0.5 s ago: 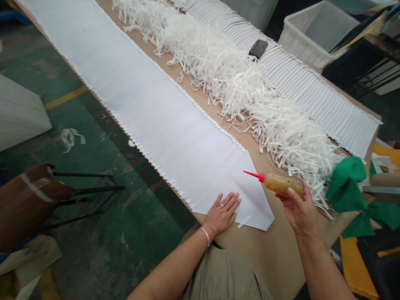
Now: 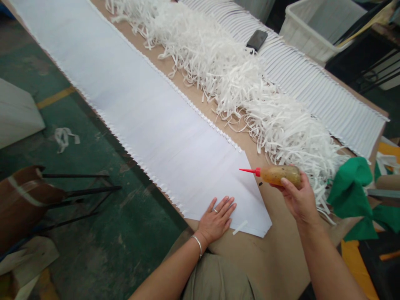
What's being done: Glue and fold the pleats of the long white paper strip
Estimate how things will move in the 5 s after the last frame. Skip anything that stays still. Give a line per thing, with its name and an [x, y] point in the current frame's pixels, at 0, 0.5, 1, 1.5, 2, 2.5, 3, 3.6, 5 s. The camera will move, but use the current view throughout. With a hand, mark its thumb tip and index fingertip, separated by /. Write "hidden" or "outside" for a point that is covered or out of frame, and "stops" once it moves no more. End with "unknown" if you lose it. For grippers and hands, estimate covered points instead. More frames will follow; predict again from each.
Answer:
amber glue squeeze bottle with red nozzle: [279, 175] [282, 167] [272, 163] [269, 164] [266, 166] [257, 179] [243, 197] [219, 222] [261, 164]
left hand: [231, 220]/[236, 206] [231, 220]/[236, 206] [231, 220]/[236, 206] [231, 220]/[236, 206] [231, 220]/[236, 206] [231, 221]/[236, 206] [232, 222]/[236, 207] [233, 221]/[237, 207] [138, 168]/[150, 171]
right hand: [282, 180]/[291, 167] [285, 170]/[294, 163] [274, 162]/[284, 159] [270, 164]/[280, 160] [267, 165]/[277, 161] [258, 180]/[268, 173] [243, 201]/[256, 188] [218, 232]/[230, 210] [263, 163]/[272, 160]

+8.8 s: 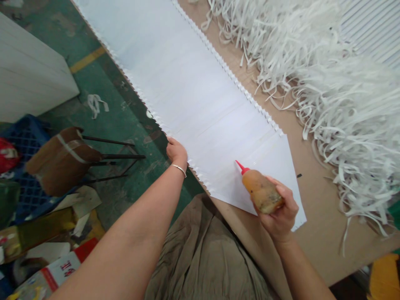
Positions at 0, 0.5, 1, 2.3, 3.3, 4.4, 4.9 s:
amber glue squeeze bottle with red nozzle: [261, 190] [305, 143] [296, 145] [259, 182] [288, 143] [235, 179] [299, 136]
right hand: [253, 200]/[280, 186] [311, 140]/[320, 141] [299, 144]/[313, 143] [250, 191]/[277, 176] [291, 142]/[304, 141] [231, 186]/[251, 170] [304, 133]/[315, 134]

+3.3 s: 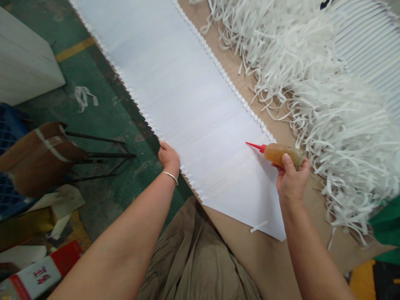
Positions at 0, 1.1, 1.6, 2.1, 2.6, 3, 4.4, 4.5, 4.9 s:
amber glue squeeze bottle with red nozzle: [282, 156] [228, 190] [293, 149] [286, 144] [257, 164] [234, 178] [277, 144] [272, 148] [250, 164]
right hand: [285, 155]/[297, 154] [224, 198]/[244, 182] [298, 148]/[307, 148] [290, 141]/[301, 141] [257, 166]/[272, 160] [231, 183]/[251, 170] [279, 142]/[292, 141] [274, 146]/[287, 144] [249, 165]/[266, 159]

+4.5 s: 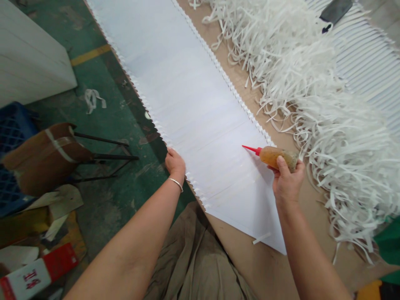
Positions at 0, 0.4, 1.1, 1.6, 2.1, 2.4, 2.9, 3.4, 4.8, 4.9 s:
amber glue squeeze bottle with red nozzle: [277, 159] [255, 174] [233, 190] [290, 146] [279, 149] [264, 160] [234, 175] [245, 174] [260, 153] [255, 155]
right hand: [280, 158]/[292, 157] [255, 176]/[271, 170] [227, 200]/[247, 186] [293, 144]/[303, 146] [281, 148]/[294, 148] [265, 160]/[279, 156] [230, 179]/[249, 167] [236, 182]/[262, 167] [262, 151]/[275, 150] [257, 154]/[270, 152]

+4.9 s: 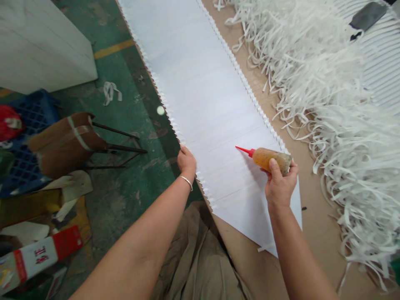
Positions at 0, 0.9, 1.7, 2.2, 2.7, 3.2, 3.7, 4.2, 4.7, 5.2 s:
amber glue squeeze bottle with red nozzle: [270, 161] [247, 177] [299, 143] [296, 137] [278, 147] [255, 159] [227, 169] [278, 154] [293, 135] [276, 142]
left hand: [181, 146]/[189, 152] [182, 147]/[189, 151] [163, 104]/[168, 112] stops
right hand: [273, 160]/[285, 159] [238, 184]/[267, 172] [305, 138]/[316, 141] [300, 132]/[314, 137] [282, 142]/[296, 145] [255, 158]/[272, 156] [225, 169]/[245, 163] [273, 155]/[299, 154] [299, 129]/[309, 135] [281, 137]/[293, 142]

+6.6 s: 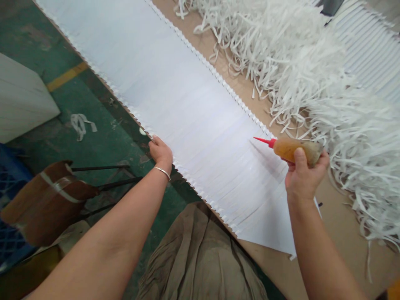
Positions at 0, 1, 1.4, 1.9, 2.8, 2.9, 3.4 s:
amber glue squeeze bottle with red nozzle: [296, 152] [275, 154] [261, 169] [231, 188] [288, 132] [287, 133] [270, 150]
right hand: [298, 151]/[316, 145] [280, 151]/[291, 148] [262, 170]/[277, 161] [227, 193]/[247, 176] [293, 127]/[305, 128] [291, 129]/[303, 129] [272, 147]/[285, 143]

